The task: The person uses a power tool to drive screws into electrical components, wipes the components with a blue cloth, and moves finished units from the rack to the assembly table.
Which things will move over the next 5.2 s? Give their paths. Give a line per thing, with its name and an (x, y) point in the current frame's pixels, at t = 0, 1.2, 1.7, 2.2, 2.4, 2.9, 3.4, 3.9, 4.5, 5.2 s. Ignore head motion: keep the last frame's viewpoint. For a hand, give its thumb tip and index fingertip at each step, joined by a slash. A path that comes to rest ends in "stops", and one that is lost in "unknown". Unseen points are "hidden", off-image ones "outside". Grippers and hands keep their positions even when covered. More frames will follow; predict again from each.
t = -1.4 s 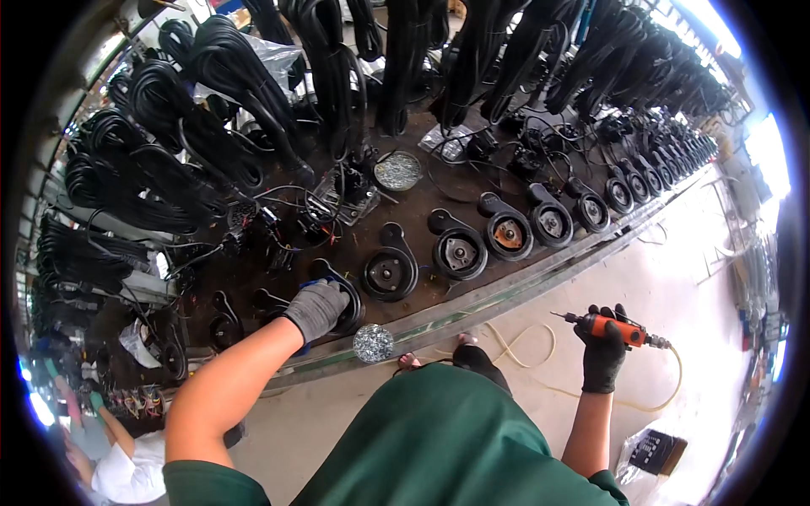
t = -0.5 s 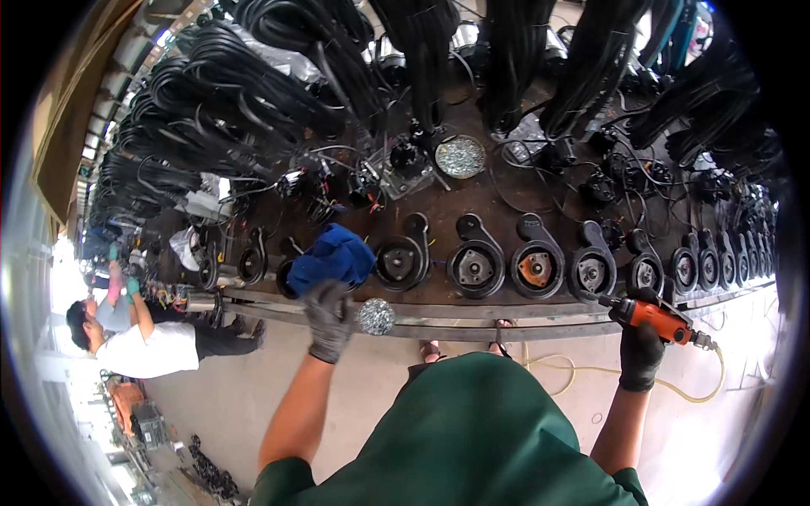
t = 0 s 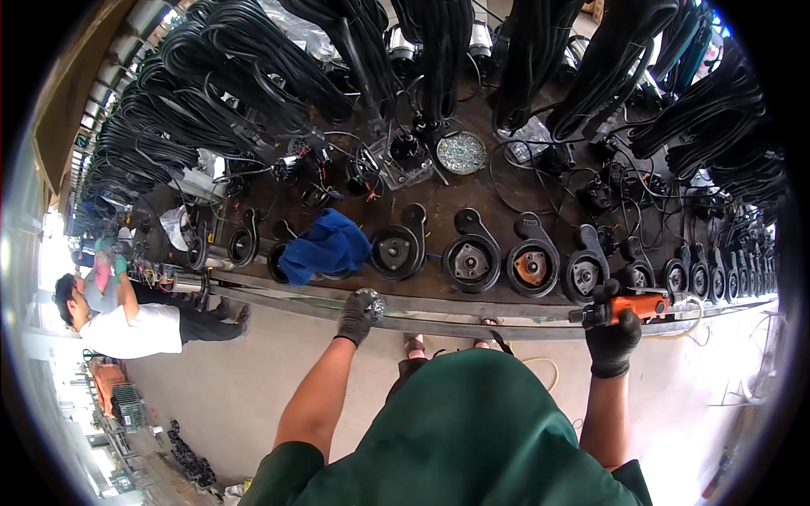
orange pneumatic screwdriver: (630, 307) (582, 290) (573, 290) (594, 285) (599, 288) (602, 292) (594, 287) (578, 282) (551, 272) (510, 269)
left hand: (374, 308)/(374, 297) (471, 306)/(480, 300) (475, 305)/(477, 293) (464, 262)/(460, 260) (468, 270)/(459, 255) (465, 277)/(458, 257) (468, 277)/(465, 252) (465, 275)/(469, 256) (472, 275)/(468, 258) (469, 269)/(470, 258)
right hand: (627, 317)/(626, 273) (566, 296)/(569, 255) (559, 291)/(563, 258) (587, 281)/(587, 259) (593, 283)/(598, 261) (591, 287)/(592, 266) (583, 282)/(590, 255) (558, 281)/(569, 251) (518, 273)/(528, 244) (469, 280)/(475, 250)

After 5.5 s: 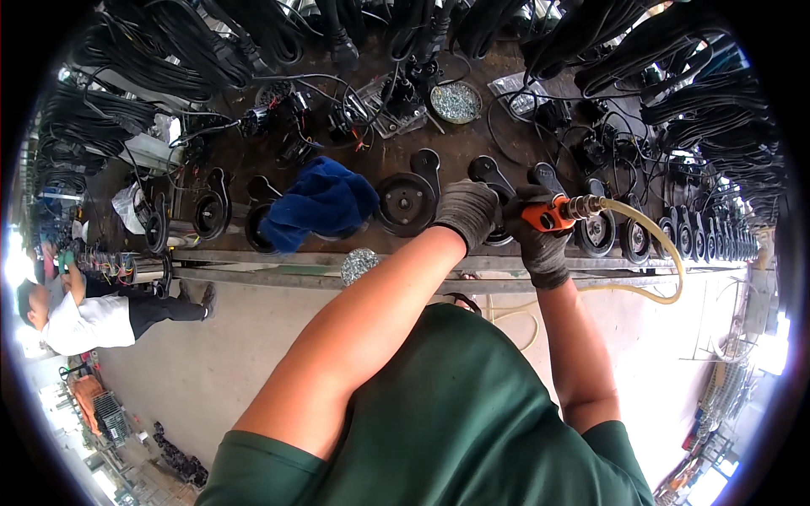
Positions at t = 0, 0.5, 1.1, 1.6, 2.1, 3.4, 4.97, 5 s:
orange pneumatic screwdriver: (549, 214) (548, 211) (545, 208) (611, 222) (609, 216) (565, 178) (580, 171) (588, 172)
left hand: (490, 221)/(482, 208) (490, 219)/(481, 207) (486, 219)/(481, 207) (458, 243)/(463, 219) (486, 249)/(487, 232) (474, 199)/(458, 195) (464, 193)/(466, 179) (461, 195)/(464, 181)
right hand: (509, 218)/(519, 197) (506, 222)/(517, 192) (507, 219)/(516, 193) (598, 235)/(594, 193) (597, 222)/(589, 182) (528, 189)/(535, 156) (534, 185)/(536, 150) (543, 184)/(544, 148)

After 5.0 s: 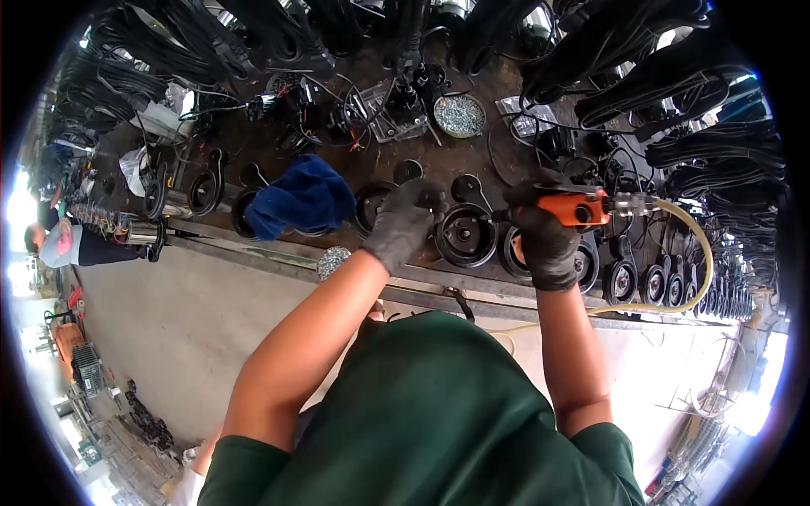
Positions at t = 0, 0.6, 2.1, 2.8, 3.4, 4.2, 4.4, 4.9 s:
orange pneumatic screwdriver: (571, 209) (573, 211) (482, 223) (479, 207) (534, 230) (466, 225) (458, 229) (460, 206)
left hand: (442, 211)/(448, 197) (449, 235)/(455, 214) (446, 288)/(440, 265) (442, 263)/(444, 259) (444, 262)/(455, 238) (439, 259)/(439, 253) (436, 259)/(433, 249) (418, 245)/(409, 234)
right hand: (520, 214)/(529, 177) (555, 218)/(554, 175) (448, 238)/(448, 209) (441, 227)/(444, 194) (484, 226)/(497, 204) (441, 248)/(448, 209) (447, 238)/(448, 204) (447, 227)/(458, 186)

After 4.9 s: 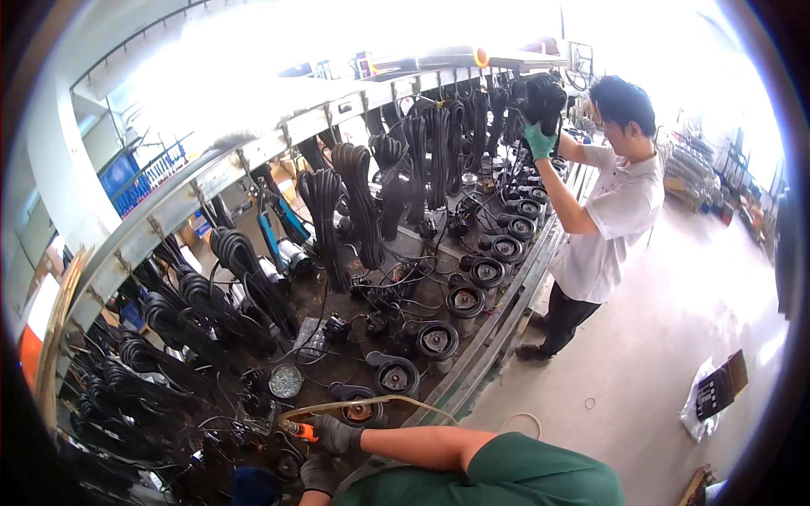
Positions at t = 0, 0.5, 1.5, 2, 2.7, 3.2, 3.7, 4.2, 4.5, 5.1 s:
orange pneumatic screwdriver: (301, 431) (294, 435) (492, 277) (545, 224) (519, 161) (501, 166) (472, 182) (445, 201) (438, 224) (365, 261)
left hand: (337, 462)/(329, 462) (316, 455)/(313, 443) (342, 436)/(330, 423) (331, 462)/(317, 450) (335, 460)/(320, 448) (336, 470)/(321, 465) (338, 463)/(321, 453) (342, 461)/(327, 449) stops
right hand: (307, 445)/(291, 424) (303, 444)/(298, 437) (484, 278)/(472, 267) (535, 214)/(531, 216) (500, 155)/(505, 149) (484, 154)/(491, 152) (452, 181)/(459, 173) (423, 202)/(436, 187) (412, 226)/(423, 205) (340, 279)/(345, 249)

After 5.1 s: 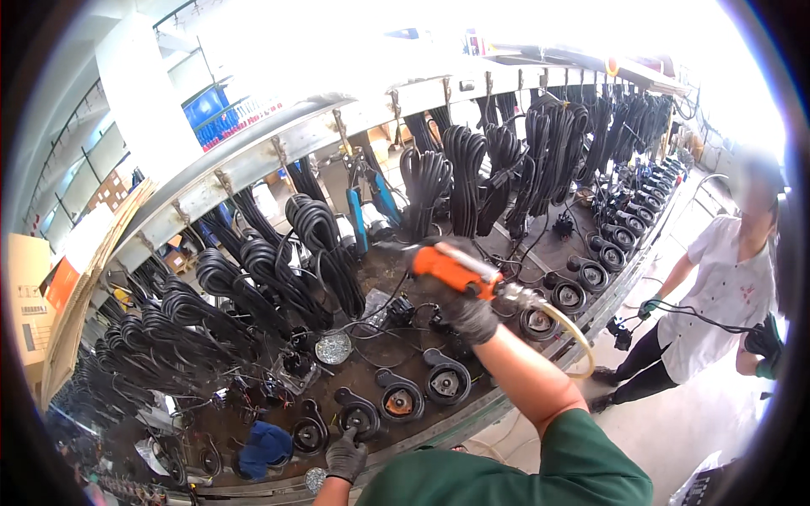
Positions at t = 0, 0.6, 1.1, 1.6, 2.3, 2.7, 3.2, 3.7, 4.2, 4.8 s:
orange pneumatic screwdriver: (453, 269) (453, 358) (651, 216) (621, 267) (505, 362) (406, 356) (352, 369) (337, 391) (340, 390) (341, 382)
left hand: (362, 444)/(352, 430) (362, 438)/(355, 423) (356, 440)/(350, 420) (354, 445)/(347, 431) (373, 442)/(353, 427) (382, 432)/(337, 417) (383, 430)/(337, 416) (383, 429)/(340, 415) (381, 430)/(334, 415) (385, 429)/(341, 414)
right hand: (421, 283)/(435, 250) (434, 369)/(433, 352) (641, 217)/(630, 211) (623, 257)/(621, 260) (485, 384)/(479, 363) (389, 384)/(381, 369) (344, 395)/(337, 379) (345, 415)/(331, 404) (345, 415)/(329, 402) (340, 409)/(331, 397)

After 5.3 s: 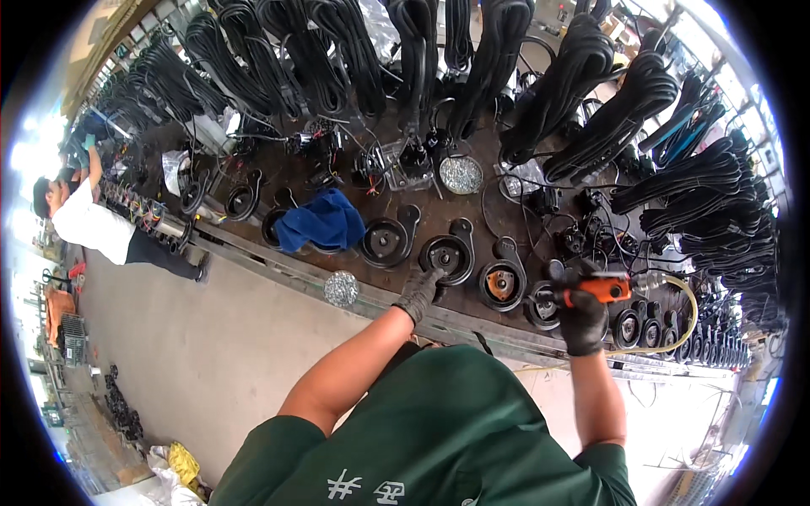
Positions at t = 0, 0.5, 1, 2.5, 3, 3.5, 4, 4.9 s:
orange pneumatic screwdriver: (599, 290) (590, 351) (595, 390) (616, 359) (612, 364) (613, 350) (613, 343) (629, 350)
blue cloth: (320, 221) (320, 221) (325, 219) (287, 186) (415, 260) (406, 248) (407, 248) (428, 250)
left hand: (440, 264)/(440, 265) (436, 270)/(431, 270) (350, 242)/(349, 225) (362, 209)/(352, 204) (452, 286)/(459, 254) (450, 282)/(454, 250) (453, 263)/(441, 251) (357, 293)/(328, 270)
right hand: (580, 297)/(581, 262) (574, 352)/(579, 331) (585, 382)/(597, 363) (606, 357)/(612, 338) (601, 360)/(605, 341) (604, 348)/(601, 336) (604, 340)/(598, 331) (619, 348)/(613, 336)

